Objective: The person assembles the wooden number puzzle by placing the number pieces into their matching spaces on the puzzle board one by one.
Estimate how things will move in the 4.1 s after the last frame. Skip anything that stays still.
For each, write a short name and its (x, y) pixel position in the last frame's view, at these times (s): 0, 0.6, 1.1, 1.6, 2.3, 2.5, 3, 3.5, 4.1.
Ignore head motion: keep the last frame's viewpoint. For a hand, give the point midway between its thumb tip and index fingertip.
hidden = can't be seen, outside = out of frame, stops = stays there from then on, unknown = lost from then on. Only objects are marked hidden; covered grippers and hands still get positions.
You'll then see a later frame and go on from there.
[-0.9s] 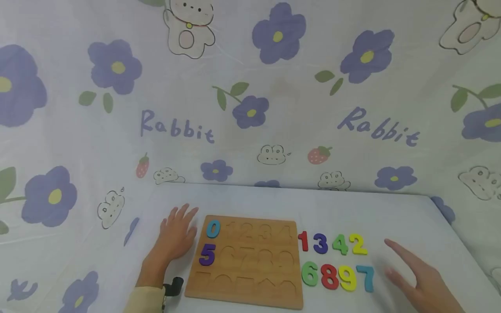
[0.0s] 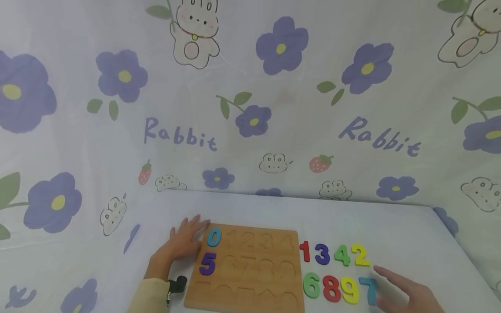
blue number 7 piece: (370, 290) (370, 290) (370, 289) (369, 277) (315, 256) (301, 254) (269, 252) (253, 261) (248, 266)
right hand: (363, 272) (360, 278) (359, 278) (359, 266) (313, 246) (301, 243) (271, 242) (254, 249) (249, 254)

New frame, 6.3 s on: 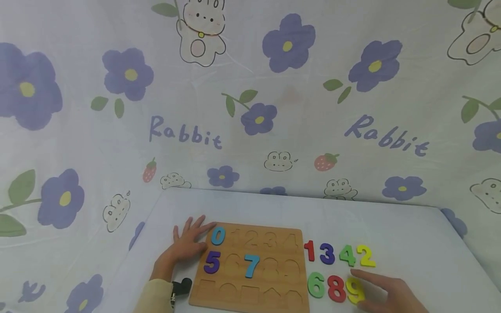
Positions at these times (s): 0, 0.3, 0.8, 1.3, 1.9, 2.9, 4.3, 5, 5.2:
yellow number 9 piece: (355, 290) (355, 290) (358, 285) (335, 267) (306, 260) (292, 271) stops
right hand: (345, 276) (344, 278) (348, 273) (329, 258) (303, 249) (289, 260) (320, 261) (335, 272) (333, 273)

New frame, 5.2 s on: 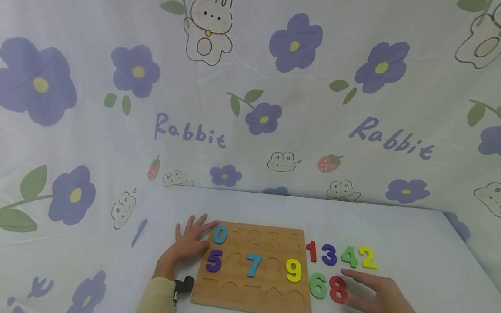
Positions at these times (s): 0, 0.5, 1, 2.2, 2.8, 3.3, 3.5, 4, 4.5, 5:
red number 8 piece: (338, 290) (338, 288) (339, 287) (288, 257) (275, 264) (271, 267) stops
right hand: (335, 273) (330, 276) (333, 276) (288, 247) (275, 252) (270, 257) (270, 258) (288, 253) (319, 261) (320, 268)

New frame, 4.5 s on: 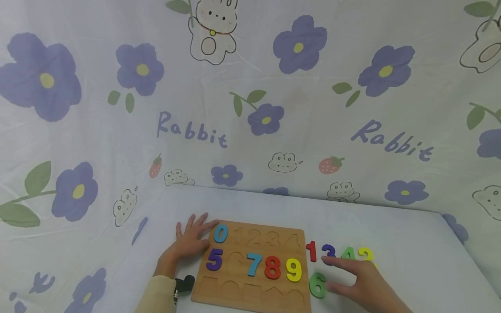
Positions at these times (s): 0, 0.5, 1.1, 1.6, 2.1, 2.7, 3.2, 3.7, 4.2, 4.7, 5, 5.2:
green number 6 piece: (317, 285) (317, 285) (317, 285) (317, 284) (317, 282) (318, 270) (277, 251) (246, 249) (236, 259) stops
right hand: (319, 262) (320, 269) (313, 272) (312, 272) (312, 270) (314, 259) (278, 241) (250, 239) (239, 247) (236, 252) (237, 252) (241, 250)

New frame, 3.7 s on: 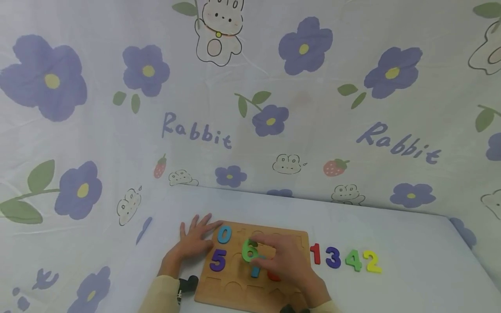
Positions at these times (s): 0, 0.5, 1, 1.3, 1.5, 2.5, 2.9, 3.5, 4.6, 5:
green number 6 piece: (250, 250) (239, 260) stops
yellow number 2 piece: (373, 262) (373, 262) (373, 262) (373, 262) (373, 262) (373, 262) (373, 262) (373, 262) (358, 247) (320, 232)
right hand: (254, 240) (243, 248) (240, 253) (240, 253) (244, 251) (339, 249) (369, 252) (362, 249) (351, 239) (319, 225)

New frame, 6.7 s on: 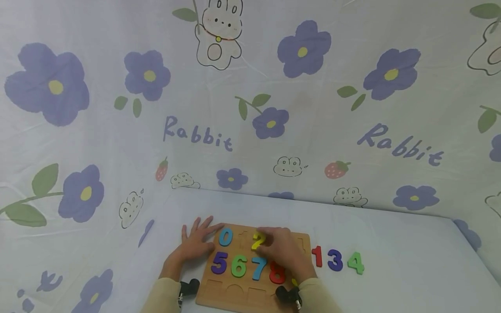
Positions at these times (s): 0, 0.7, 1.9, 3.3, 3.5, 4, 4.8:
green number 4 piece: (356, 263) (356, 263) (356, 263) (356, 263) (356, 262) (348, 249) (302, 239)
right hand: (260, 231) (266, 231) (341, 246) (350, 253) (350, 253) (343, 240) (302, 231)

